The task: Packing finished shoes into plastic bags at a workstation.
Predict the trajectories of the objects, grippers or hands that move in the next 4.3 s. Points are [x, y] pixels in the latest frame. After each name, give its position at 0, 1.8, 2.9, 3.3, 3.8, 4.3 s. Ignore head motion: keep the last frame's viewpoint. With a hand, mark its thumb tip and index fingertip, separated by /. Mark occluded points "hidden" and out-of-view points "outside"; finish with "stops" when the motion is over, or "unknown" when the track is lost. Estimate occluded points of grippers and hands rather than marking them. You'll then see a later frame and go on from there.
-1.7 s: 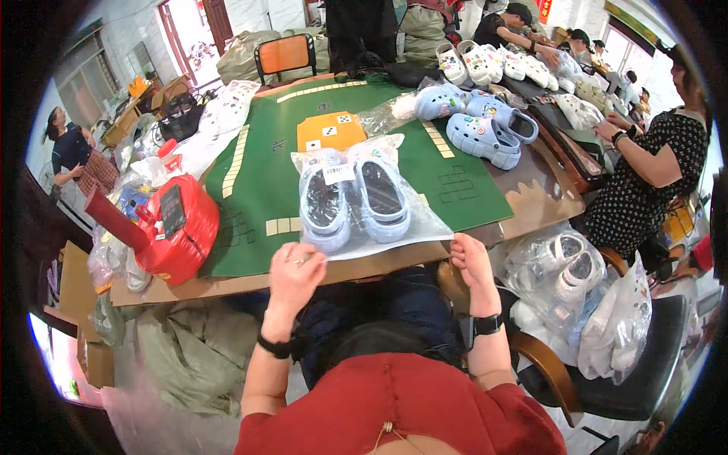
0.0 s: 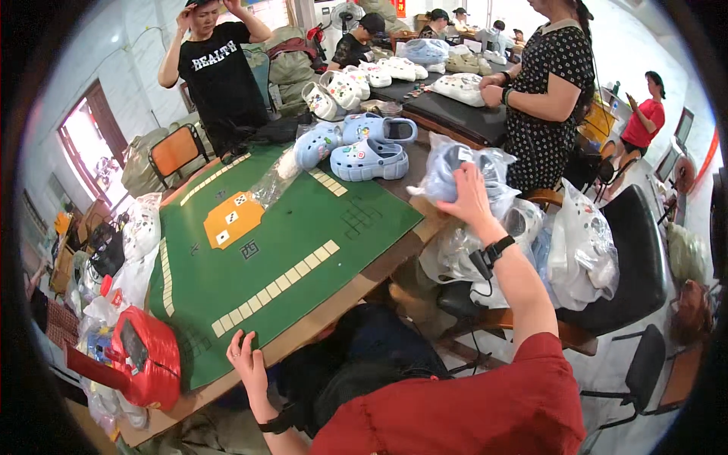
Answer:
bagged pair of light blue clogs: [464, 176] [468, 191] stops
light blue clog with charms (left foot): [370, 160] [246, 291] [255, 288] [258, 293] [257, 287] [261, 292]
light blue clog with charms (right foot): hidden [310, 252] [283, 269] [289, 271] stops
left hand: [257, 348]/[252, 336] [266, 341]/[230, 327] [293, 323]/[241, 303] [299, 326]/[245, 307] [296, 319]/[243, 303] [301, 322]/[249, 306]
right hand: [439, 204]/[453, 179] [273, 318]/[266, 301] [294, 260]/[294, 238] [286, 255]/[284, 250] [287, 248]/[286, 249] [294, 253]/[293, 252]

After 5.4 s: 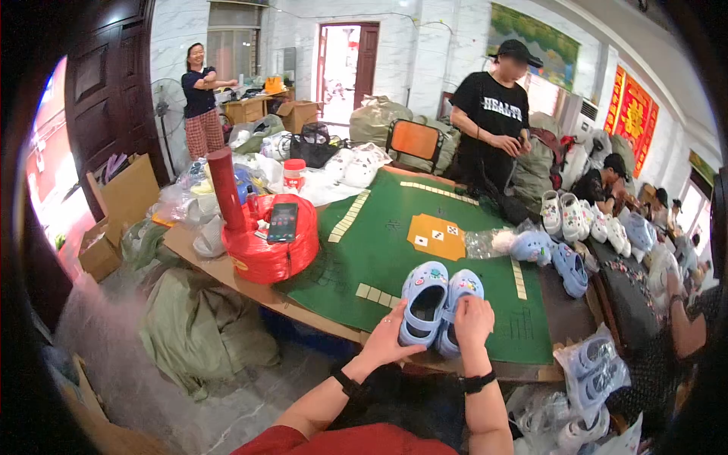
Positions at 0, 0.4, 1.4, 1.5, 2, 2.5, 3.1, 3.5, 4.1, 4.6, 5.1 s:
light blue clog with charms (left foot): [423, 303] [428, 301] [437, 296] stops
clear plastic bag: hidden [490, 294] [415, 309] [404, 305] [390, 294] [424, 316] [403, 348] [409, 327] [419, 324] [438, 285] [446, 291]
left hand: [422, 347]/[402, 300] [417, 347]/[397, 299] [357, 308]/[373, 301] [353, 302]/[370, 301] [316, 299]/[329, 297] [359, 337]/[353, 333] [398, 360]/[398, 307] [354, 309]/[359, 290] [347, 311]/[350, 281] [362, 329]/[355, 293] [405, 335]/[411, 289]
right hand: [461, 300]/[465, 302] [520, 312]/[515, 309] [500, 305]/[502, 299] [484, 314]/[497, 302] [507, 312]/[509, 311] [441, 330]/[464, 305] [427, 370]/[433, 338] [490, 345]/[499, 329] [490, 292]/[484, 292] [484, 250]/[500, 247] [476, 326]/[493, 305]

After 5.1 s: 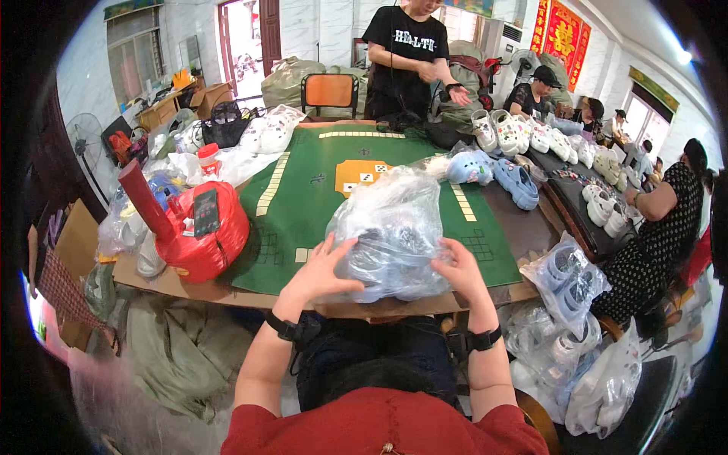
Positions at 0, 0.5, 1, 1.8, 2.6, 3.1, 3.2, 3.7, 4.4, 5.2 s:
light blue clog with charms (left foot): [370, 253] [370, 253] [370, 253] [370, 253] [370, 253] [370, 253] [370, 253] [370, 253] [352, 258] [498, 333]
light blue clog with charms (right foot): [415, 250] [415, 250] [405, 246] [396, 248] [373, 242] [377, 243] [377, 244] [370, 242] [404, 253] [499, 274]
clear plastic bag: [389, 233] [379, 226] [359, 196] [370, 205] [364, 209] [360, 209] [360, 211] [356, 214] [370, 218] [419, 225]
left hand: [359, 290]/[352, 240] [361, 297]/[365, 262] [324, 221]/[328, 209] [342, 256]/[345, 248] [350, 253]/[350, 245] [359, 252]/[357, 246] [361, 253]/[359, 246] [354, 254]/[353, 247] [337, 258]/[338, 247] [393, 249]/[393, 244]
right hand: [430, 262]/[443, 236] [444, 215]/[445, 204] [387, 247]/[407, 242] [386, 251]/[401, 246] [407, 246]/[419, 234] [421, 242]/[434, 228] [422, 241]/[435, 228] [416, 243]/[428, 229] [396, 252]/[410, 248] [484, 334]/[481, 310]

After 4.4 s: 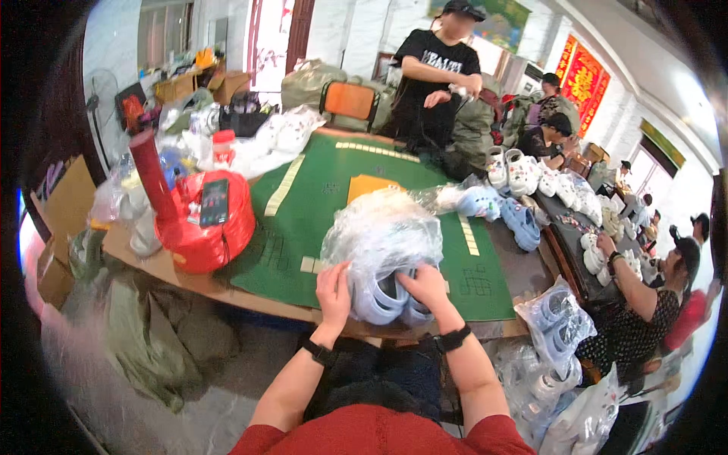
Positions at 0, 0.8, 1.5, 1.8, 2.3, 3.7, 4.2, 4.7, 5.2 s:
light blue clog with charms (left foot): [378, 284] [453, 361] [439, 357] [425, 333] [401, 282] [389, 250] [383, 251] [380, 262] [369, 259]
light blue clog with charms (right foot): [419, 282] [480, 309] [461, 309] [464, 323] [450, 279] [423, 250] [425, 259] [423, 263] [412, 267]
clear plastic bag: [381, 239] [427, 254] [444, 270] [446, 275] [436, 298] [406, 284] [414, 277] [404, 283] [394, 296]
left hand: [343, 274]/[345, 264] [402, 275]/[402, 269] [391, 282]/[397, 273] [408, 315]/[422, 301] [433, 406]/[460, 396] [414, 328]/[418, 280] [369, 315]/[350, 273] [361, 315]/[341, 285] [324, 306]/[309, 281]
right hand: [400, 276]/[413, 274] [481, 366]/[481, 343] [469, 352]/[465, 336] [444, 333]/[458, 334] [420, 289]/[436, 285] [388, 258]/[405, 243] [441, 367]/[442, 340] [440, 330]/[458, 304] [456, 320]/[474, 302]

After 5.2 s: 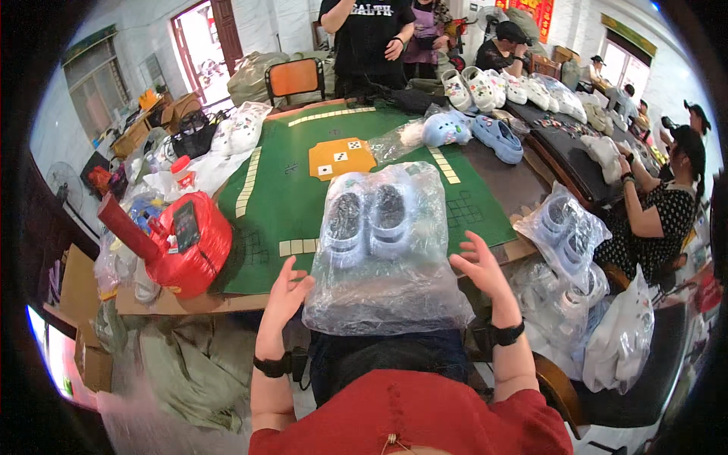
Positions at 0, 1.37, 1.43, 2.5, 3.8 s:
light blue clog with charms (left foot): [345, 222] [360, 217] [360, 217] [602, 265] [604, 258]
light blue clog with charms (right foot): [390, 216] [408, 208] [408, 208] [622, 288] [623, 286]
clear plastic bag: [381, 250] [399, 236] [399, 236] [616, 285] [612, 277]
left hand: [315, 282]/[297, 262] [323, 275]/[319, 264] [321, 272]/[317, 264] [320, 277]/[321, 273] [319, 294]/[319, 290]
right hand: [450, 258]/[467, 234] [365, 267]/[375, 229] [364, 264]/[375, 230] [584, 284]/[600, 289] [493, 162]/[505, 146]

